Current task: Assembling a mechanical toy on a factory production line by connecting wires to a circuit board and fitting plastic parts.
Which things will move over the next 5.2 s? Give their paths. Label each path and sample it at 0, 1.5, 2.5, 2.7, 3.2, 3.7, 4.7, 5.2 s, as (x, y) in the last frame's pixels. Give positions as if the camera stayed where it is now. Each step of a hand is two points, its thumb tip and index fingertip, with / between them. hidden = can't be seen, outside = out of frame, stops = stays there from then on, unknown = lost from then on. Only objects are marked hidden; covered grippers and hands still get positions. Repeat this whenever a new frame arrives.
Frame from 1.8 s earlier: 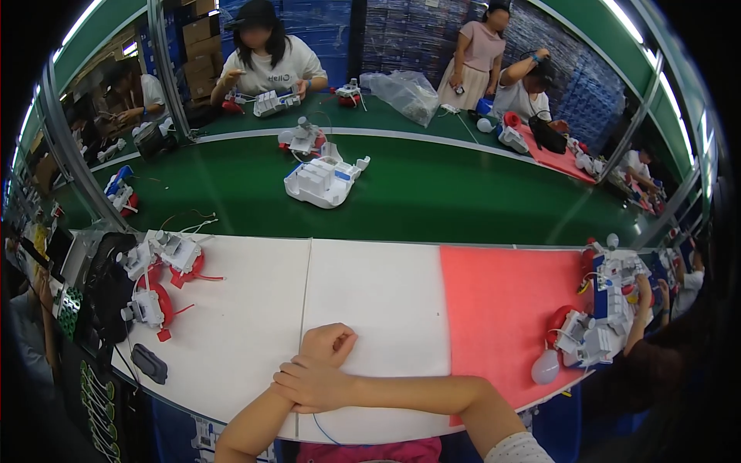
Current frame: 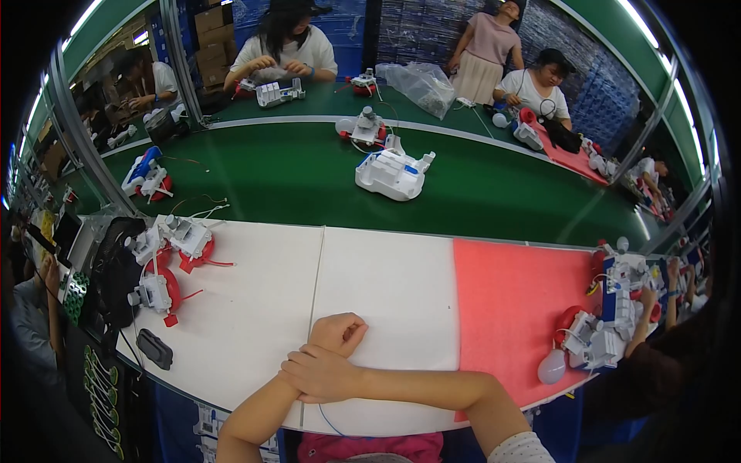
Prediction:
right hand: (300, 395)/(290, 375) (307, 393)/(293, 375) (298, 395)/(286, 374) (298, 395)/(285, 374) (299, 395)/(285, 373) (298, 395)/(283, 373) (293, 409)/(284, 376) (293, 394)/(283, 374)

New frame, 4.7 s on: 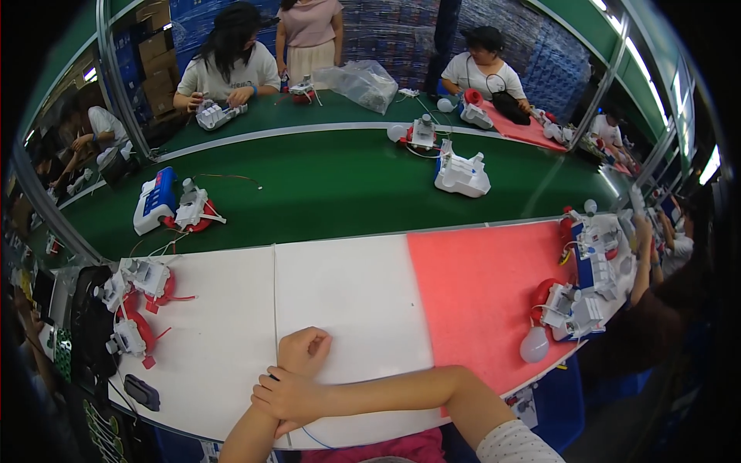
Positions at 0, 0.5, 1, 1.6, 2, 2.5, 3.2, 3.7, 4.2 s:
white and red motor gearbox assembly: (193, 208) (193, 208) (193, 208) (193, 208) (222, 208) (211, 240) (192, 348) (220, 325) (221, 321)
blue and white toy housing with circuit board: (155, 200) (155, 200) (155, 200) (155, 200) (155, 200) (155, 200) (155, 200) (155, 200) (236, 187)
left hand: (329, 339)/(325, 340) (328, 340)/(324, 341) (328, 340)/(324, 341) (341, 335)/(338, 334) (339, 335)/(337, 335) (336, 332)/(336, 332) (230, 302)/(285, 282) (242, 298)/(286, 281) (253, 298)/(294, 282)
right hand: (280, 430)/(263, 399) (276, 415)/(261, 398) (283, 408)/(260, 397) (238, 251)/(244, 231) (243, 210)/(246, 216) (262, 210)/(255, 221) (288, 369)/(291, 374) (324, 271)/(309, 262) (269, 180)/(293, 169)

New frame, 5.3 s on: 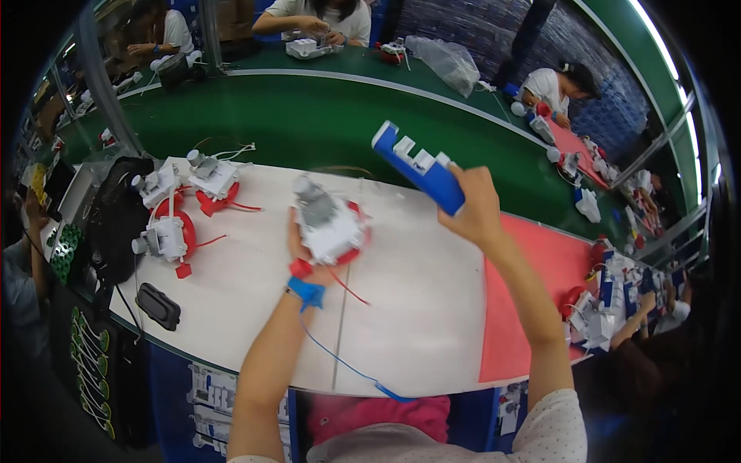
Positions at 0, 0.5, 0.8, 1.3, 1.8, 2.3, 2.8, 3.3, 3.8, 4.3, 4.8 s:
white and red motor gearbox assembly: (329, 227) (302, 213) (305, 215) (319, 222) (317, 232) (340, 243) (314, 221) (326, 221) (330, 221) (343, 220) (339, 220)
blue and white toy housing with circuit board: (419, 169) (427, 272) (423, 288) (429, 307) (418, 305) stops
left hand: (287, 209)/(332, 195) (264, 203)/(310, 188) (260, 201)/(300, 184) (276, 205)/(320, 194) (275, 212)/(320, 197) (308, 211)/(358, 209) (300, 212)/(331, 200) (291, 212)/(334, 207) (294, 215)/(334, 210) (304, 214)/(342, 203) (307, 211)/(343, 206)
right hand: (446, 204)/(451, 168) (459, 315)/(450, 294) (454, 331)/(452, 325) (439, 354)/(443, 348) (433, 307)/(439, 293) (379, 193)/(385, 199) (427, 215)/(422, 224) (395, 258)/(394, 259) (399, 248)/(400, 251) (407, 253)/(408, 250) (404, 253)/(405, 249)

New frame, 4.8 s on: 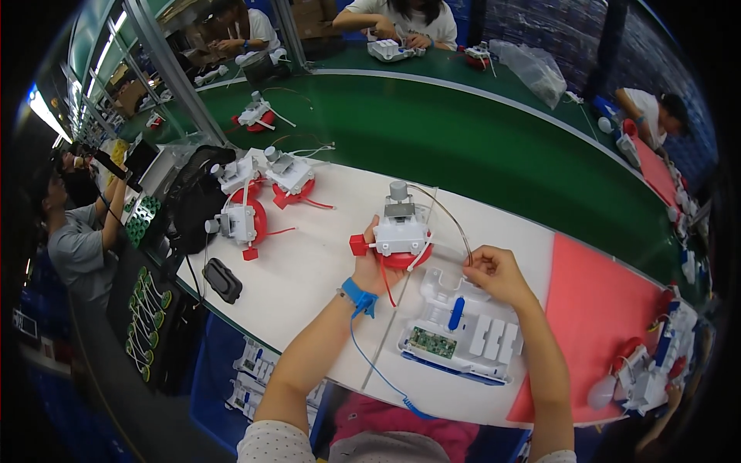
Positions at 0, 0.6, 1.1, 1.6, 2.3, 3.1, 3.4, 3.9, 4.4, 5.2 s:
white and red motor gearbox assembly: (401, 230) (399, 231) (399, 231) (399, 231) (400, 230) (400, 230) (400, 230) (400, 231) (399, 230) (420, 240)
right hand: (465, 271)/(467, 268) (463, 280)/(466, 273) (464, 278)/(466, 271) (465, 277)/(465, 271) (466, 279)/(464, 272) (468, 279)/(466, 274) (467, 278)/(465, 273) (465, 277)/(465, 272) (466, 277)/(464, 273) (480, 235)/(481, 227)

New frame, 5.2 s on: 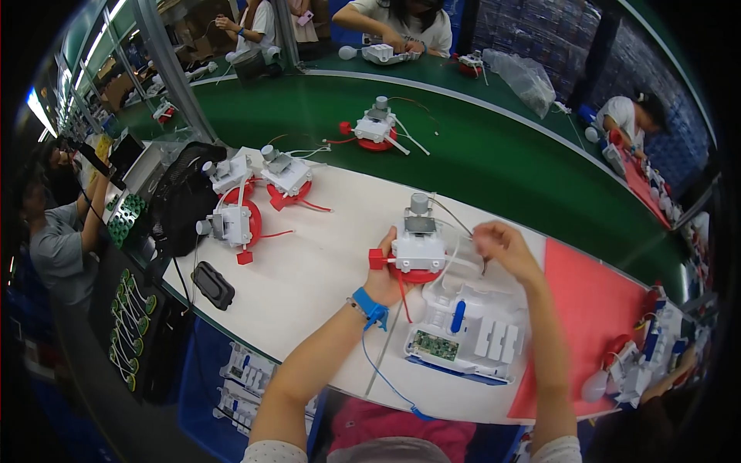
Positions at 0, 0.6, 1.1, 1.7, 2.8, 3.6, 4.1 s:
white and red motor gearbox assembly: (419, 244) (425, 244) (429, 240) (434, 242) (427, 259) (390, 244) (384, 238)
white and red motor gearbox assembly: (376, 126) (376, 126) (390, 133) (302, 190) (331, 210) stops
left hand: (388, 227)/(428, 225) (395, 226)/(432, 225) (398, 224)/(431, 221) (403, 223)/(434, 219) (394, 231)/(426, 228) (367, 217)/(418, 222) (377, 222)/(411, 218)
right hand: (477, 239)/(477, 231) (406, 164)/(425, 149) (406, 153)/(424, 153) (336, 190)/(357, 191) (374, 228)/(382, 214) (455, 240)/(457, 225) (467, 308)/(475, 311)

